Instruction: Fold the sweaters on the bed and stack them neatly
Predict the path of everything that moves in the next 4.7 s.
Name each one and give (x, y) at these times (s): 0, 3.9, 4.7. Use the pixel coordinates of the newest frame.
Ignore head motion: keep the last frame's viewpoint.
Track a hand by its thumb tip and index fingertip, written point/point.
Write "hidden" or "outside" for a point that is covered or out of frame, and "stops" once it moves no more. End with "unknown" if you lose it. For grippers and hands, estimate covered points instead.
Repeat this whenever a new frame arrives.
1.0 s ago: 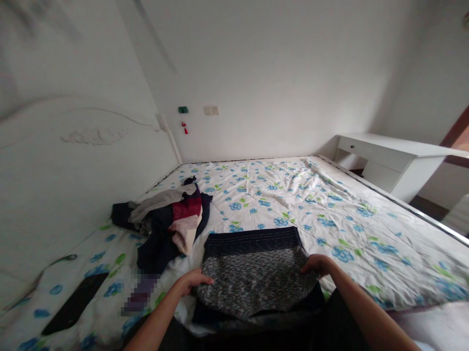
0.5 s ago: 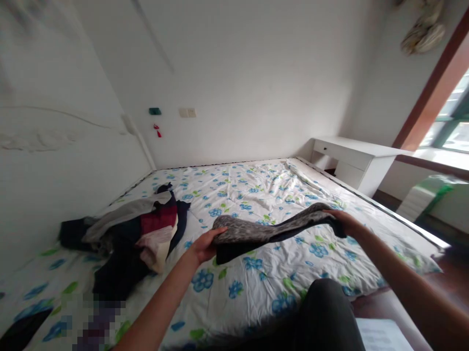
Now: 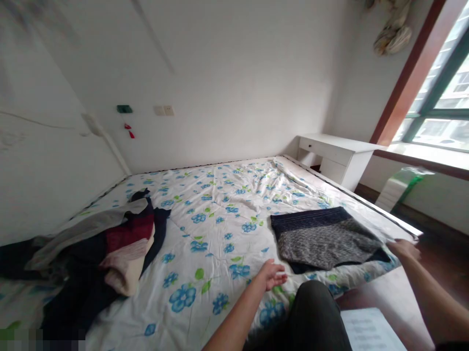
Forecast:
cream, maroon and navy sweater: (130, 248) (193, 278) (201, 275)
left hand: (289, 267)/(280, 255) (154, 269)/(154, 269) (204, 298)/(208, 297)
right hand: (382, 233)/(382, 231) (242, 259)/(241, 257) (248, 269)/(246, 268)

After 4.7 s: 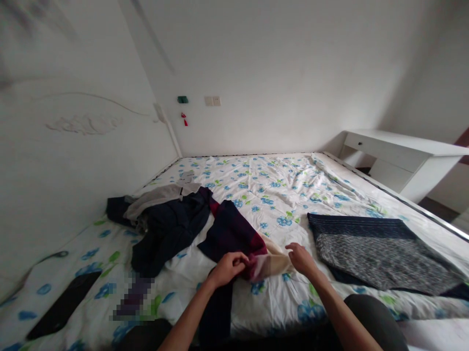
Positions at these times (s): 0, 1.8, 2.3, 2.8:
cream, maroon and navy sweater: (240, 250) (241, 253) (242, 254) (236, 259)
left hand: (247, 270)/(249, 270) (249, 271)/(256, 261) (242, 261)/(248, 255) (231, 250)/(226, 257)
right hand: (286, 256)/(282, 254) (260, 278)/(258, 263) (262, 262)/(259, 258) (261, 258)/(260, 236)

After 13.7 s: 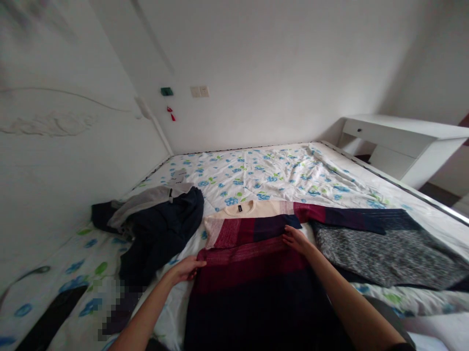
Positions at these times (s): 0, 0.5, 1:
cream, maroon and navy sweater: (251, 265) (249, 262) (247, 253)

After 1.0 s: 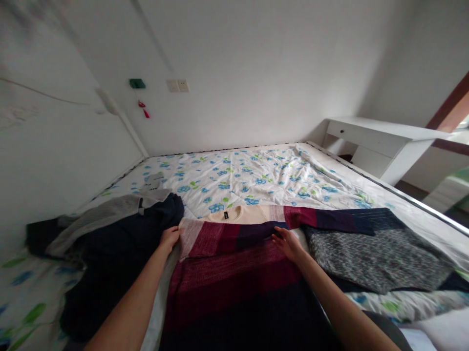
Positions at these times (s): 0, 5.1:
cream, maroon and navy sweater: (236, 271) (234, 297)
right hand: (276, 230)/(277, 229) (265, 274)/(260, 269)

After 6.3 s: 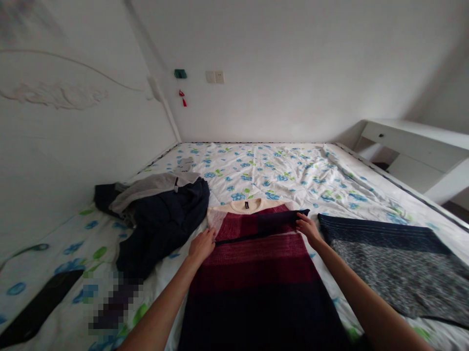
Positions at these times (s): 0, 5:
left hand: (212, 243)/(216, 236) (200, 248)/(196, 244)
right hand: (295, 221)/(294, 214) (302, 249)/(303, 245)

